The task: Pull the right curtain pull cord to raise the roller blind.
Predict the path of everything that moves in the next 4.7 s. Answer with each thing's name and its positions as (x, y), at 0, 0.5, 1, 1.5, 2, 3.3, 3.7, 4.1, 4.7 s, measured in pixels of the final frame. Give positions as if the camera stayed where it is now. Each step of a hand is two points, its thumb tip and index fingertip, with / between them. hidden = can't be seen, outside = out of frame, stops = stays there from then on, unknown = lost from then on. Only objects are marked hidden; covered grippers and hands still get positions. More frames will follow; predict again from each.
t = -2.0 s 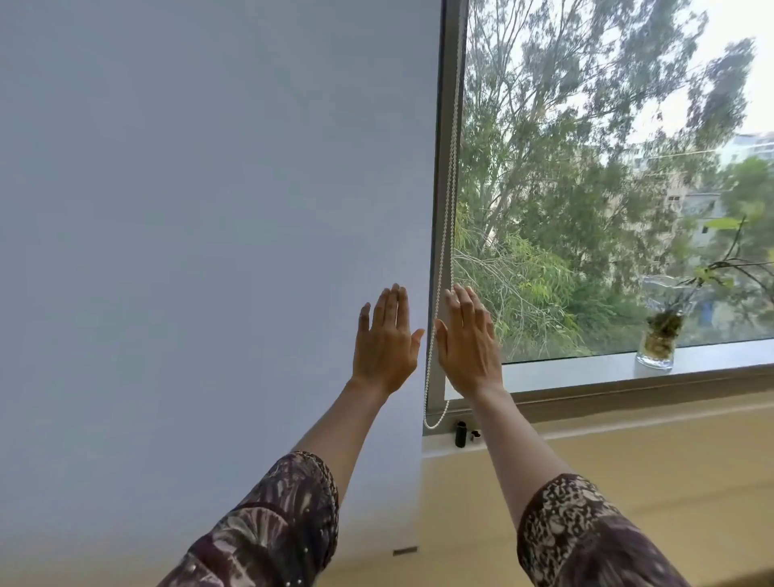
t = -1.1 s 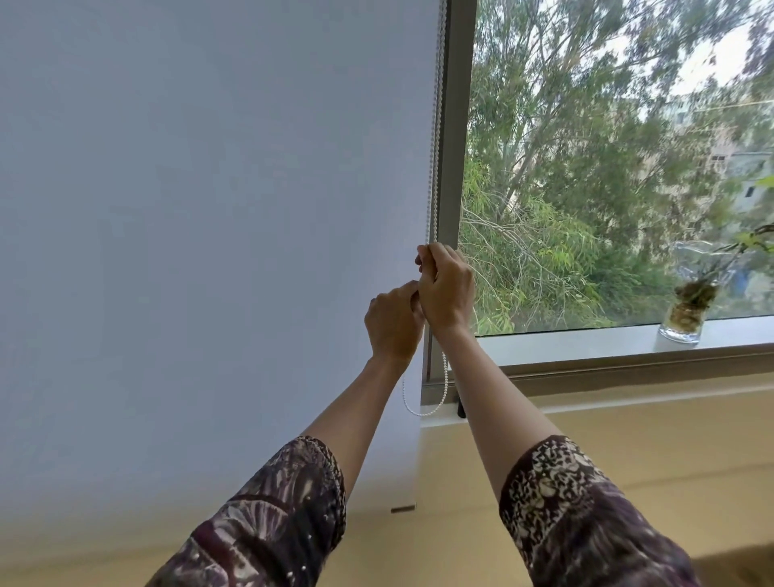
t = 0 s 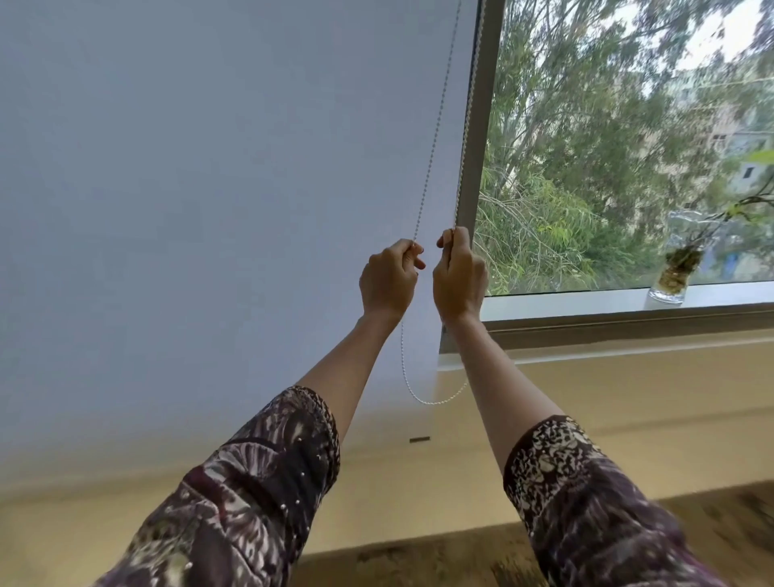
white beaded pull cord: (420, 215) (469, 232) (433, 233) (398, 248) (369, 211) (603, 167) (689, 155) (665, 217) outside
grey roller blind: (227, 236) (223, 229) (211, 223) (190, 216) (160, 195) (63, 105) (51, 80) (42, 75) outside
left hand: (411, 245)/(416, 248) (417, 263)/(419, 256) (415, 274)/(434, 286) (384, 305)/(403, 321) (349, 350)/(376, 363) (532, 278)/(545, 274) (558, 334)/(568, 328) (533, 416)/(566, 418) (515, 501)/(551, 507)
right hand: (457, 239)/(447, 243) (465, 288)/(457, 292) (427, 357)/(423, 358) (389, 389)/(389, 399) (402, 244)/(376, 241) (528, 386)/(510, 427) (540, 501)/(516, 546) (559, 479)/(516, 506) (650, 164)/(583, 163)

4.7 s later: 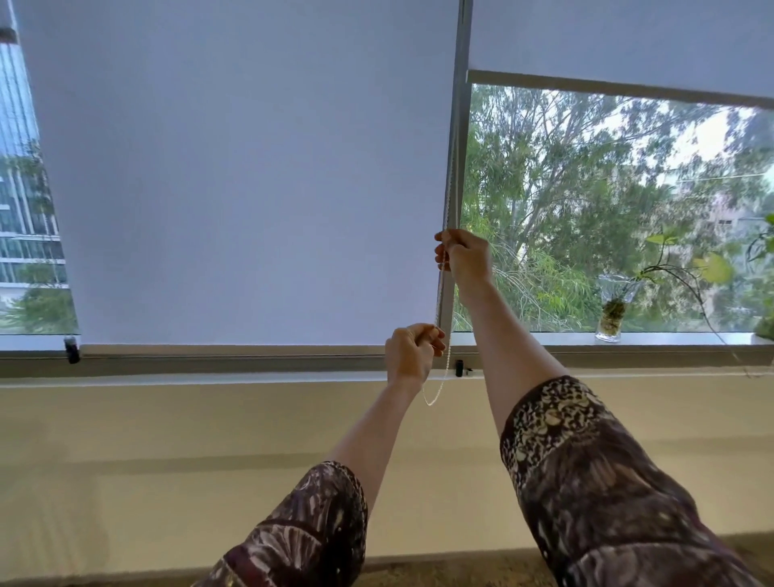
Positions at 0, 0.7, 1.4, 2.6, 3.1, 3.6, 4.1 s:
white beaded pull cord: (445, 218) (458, 214) (451, 199) (435, 203) (455, 211) (454, 198) (443, 208)
grey roller blind: (248, 172) (252, 167) (245, 143) (231, 118) (232, 127) (225, 103) (224, 100)
left hand: (428, 333)/(440, 337) (458, 221)/(469, 230) (443, 239)/(456, 238) (412, 392)/(426, 400) (410, 341)/(415, 334) (445, 268)/(455, 269) (436, 273)/(441, 272)
right hand: (447, 240)/(434, 240) (478, 241)/(461, 242) (440, 349)/(429, 360) (432, 250)/(423, 250) (455, 255)/(439, 257) (450, 314)/(436, 317) (438, 351)/(425, 361)

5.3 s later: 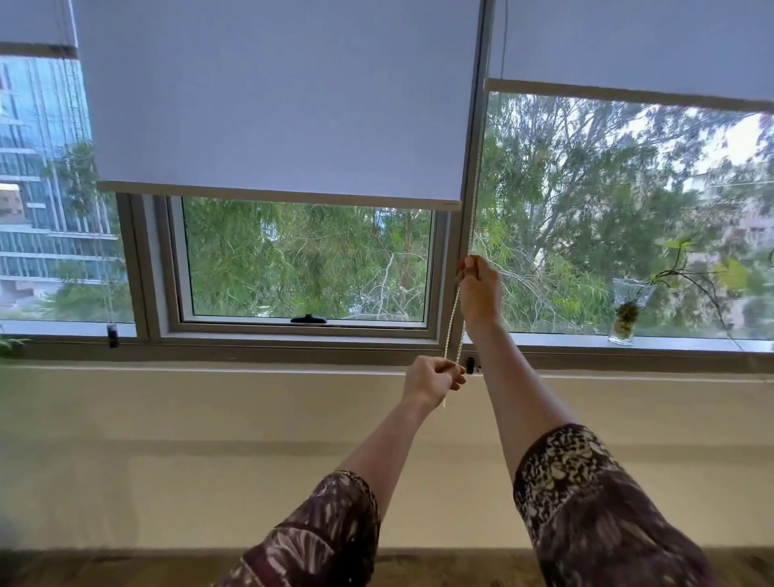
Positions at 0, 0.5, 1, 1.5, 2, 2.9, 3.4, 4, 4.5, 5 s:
white beaded pull cord: (472, 224) (470, 220) (472, 210) (474, 201) (475, 208) (467, 165) (462, 155) (459, 160) (465, 169) (478, 154)
grey roller blind: (278, 100) (281, 87) (277, 73) (279, 44) (274, 38) outside outside outside outside outside
left hand: (454, 370)/(460, 377) (458, 267)/(465, 266) (464, 282)/(468, 283) (463, 346)/(480, 347) (452, 272)/(462, 280) (452, 271)/(469, 266) (438, 287)/(449, 288) (449, 227)/(458, 221) (451, 281)/(467, 270) (457, 295)/(466, 286)
right hand: (470, 270)/(455, 270) (466, 331)/(454, 333) (467, 352)/(447, 336) (477, 239)/(464, 239) (467, 290)/(451, 293) (473, 222)/(460, 238) (458, 223)/(442, 226) (444, 307)/(432, 314) (469, 234)/(452, 245) (470, 229)/(455, 230)

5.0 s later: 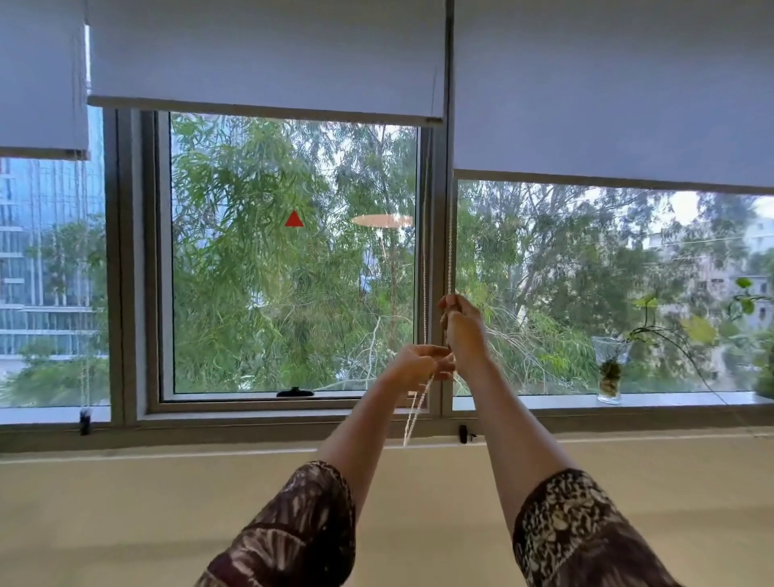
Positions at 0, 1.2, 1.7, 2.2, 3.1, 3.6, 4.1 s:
white beaded pull cord: (451, 242) (449, 260) (449, 250) (433, 229) (453, 227) (443, 217) (438, 204)
grey roller blind: (266, 58) (262, 45) (257, 31) outside outside outside outside
left hand: (443, 368)/(451, 359) (448, 399)/(463, 388) (438, 402)/(448, 393) (430, 278)/(438, 276) (447, 365)/(460, 359) (445, 261)/(450, 262) (430, 280)/(436, 267)
right hand: (450, 306)/(436, 308) (458, 316)/(445, 323) (449, 301)/(434, 296) (426, 365)/(412, 369) (453, 303)/(440, 305) (439, 344)/(428, 348) (452, 327)/(436, 333)

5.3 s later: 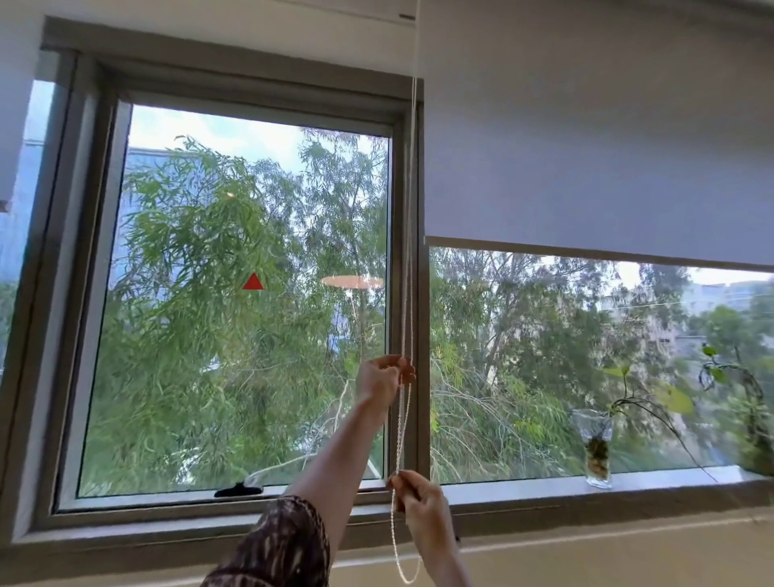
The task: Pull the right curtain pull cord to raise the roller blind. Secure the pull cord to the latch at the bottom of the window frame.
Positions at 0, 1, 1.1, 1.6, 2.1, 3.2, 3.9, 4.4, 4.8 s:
white beaded pull cord: (409, 303) (391, 374) (384, 383) (383, 402) (405, 408) (420, 444) (415, 446) (423, 444) (426, 438)
small black and silver latch insert: hidden hidden hidden hidden hidden (458, 547) (465, 544) (434, 520) (430, 532)
left hand: (400, 370)/(405, 365) (377, 463)/(384, 456) (372, 470)/(379, 464) (366, 511)/(376, 507) (397, 503)/(405, 500) (419, 527)/(420, 523) (421, 526)/(421, 525) stops
right hand: (393, 483)/(382, 487) (379, 414)/(377, 416) (377, 425)/(375, 427) (375, 469)/(371, 473) (402, 459)/(399, 461) (459, 538)/(453, 530) (461, 533)/(460, 527) (432, 518)/(429, 507) (428, 524)/(425, 515)

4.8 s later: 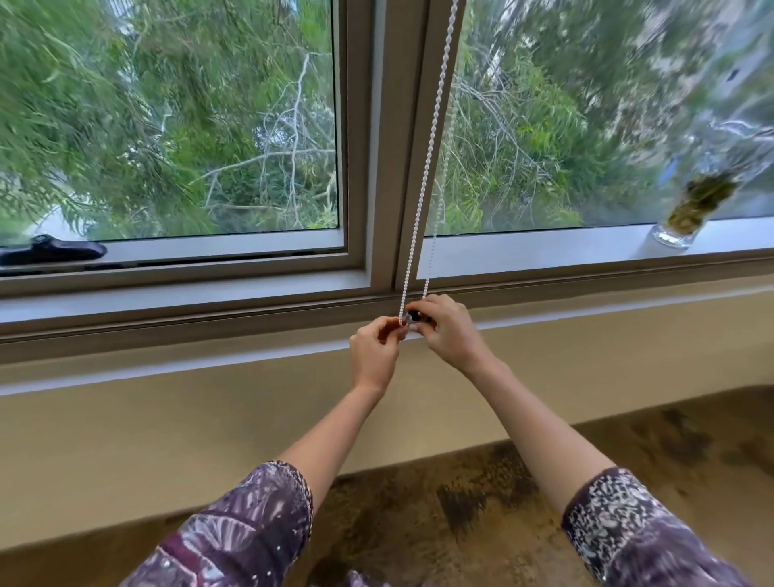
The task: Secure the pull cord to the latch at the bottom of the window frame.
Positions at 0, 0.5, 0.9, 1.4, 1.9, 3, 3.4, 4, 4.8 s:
white beaded pull cord: (428, 169) (425, 175) (423, 169) (429, 170) (455, 184) (495, 177) (506, 168) (512, 166) (452, 184)
black cylindrical latch sleeve: (431, 315) (431, 315) (431, 315) (431, 315) (431, 315) (431, 315) (431, 315) (430, 315) (393, 333)
small black and silver latch insert: (412, 317) (399, 320) (395, 318) (397, 322) (413, 328) (442, 313) (450, 306) (452, 304) (407, 317)
left hand: (403, 329)/(405, 325) (397, 334)/(396, 318) (386, 316)/(386, 306) (395, 336)/(394, 319) (417, 340)/(415, 324) (430, 331)/(427, 317) (432, 325)/(421, 308) (436, 320)/(430, 310) (397, 341)/(395, 325)
right hand: (414, 324)/(408, 307) (404, 326)/(399, 322) (397, 324)/(392, 321) (398, 326)/(396, 317) (416, 332)/(411, 321) (435, 318)/(441, 312) (446, 311)/(446, 305) (449, 310)/(449, 303) (403, 325)/(402, 315)

